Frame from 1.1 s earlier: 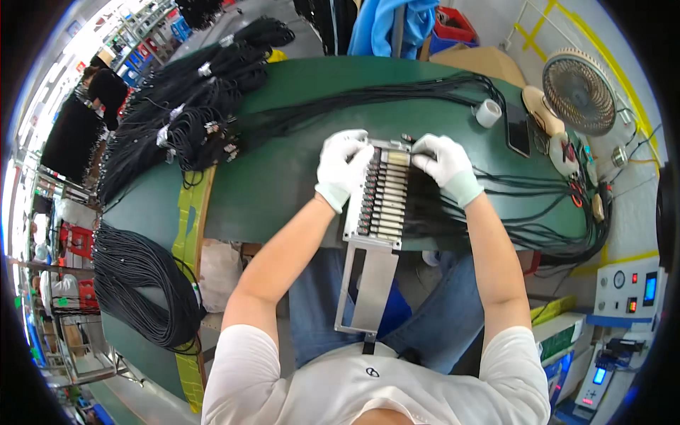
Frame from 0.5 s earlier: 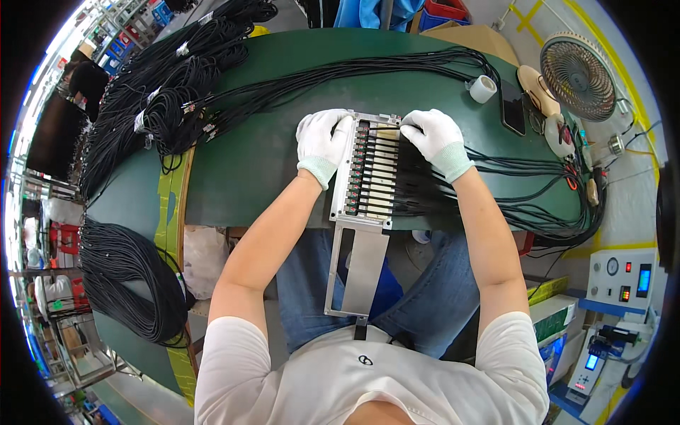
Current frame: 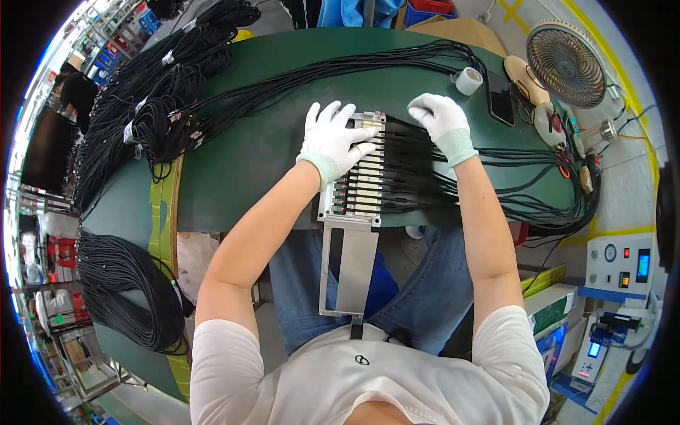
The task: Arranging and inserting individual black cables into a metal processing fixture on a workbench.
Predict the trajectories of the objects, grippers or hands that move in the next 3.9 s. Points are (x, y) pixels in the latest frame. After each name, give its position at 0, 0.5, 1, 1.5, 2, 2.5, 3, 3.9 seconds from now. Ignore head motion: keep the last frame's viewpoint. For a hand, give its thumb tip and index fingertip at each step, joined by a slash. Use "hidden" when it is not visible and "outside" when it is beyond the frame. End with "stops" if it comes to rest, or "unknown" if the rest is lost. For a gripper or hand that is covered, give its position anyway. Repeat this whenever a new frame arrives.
black cable with connector: (404, 122) (388, 119) (375, 128) (389, 115) (386, 122) (386, 120) (380, 123) (402, 127)
hinged metal fixture lid: (352, 270) (352, 270) (352, 270) (352, 270) (352, 270) (352, 270) (352, 270) (353, 289)
left hand: (370, 147)/(371, 130) (361, 131)/(357, 121) (359, 132)/(357, 128) (337, 118)/(333, 118) (332, 117)/(333, 115) (331, 116)/(333, 113) (332, 116)/(334, 118) (333, 111)/(335, 111)
right hand: (407, 111)/(409, 109) (393, 122)/(396, 117) (373, 133)/(375, 123) (391, 124)/(395, 115) (395, 122)/(394, 119) (393, 120)/(393, 117) (387, 126)/(381, 123) (366, 284)/(344, 279)

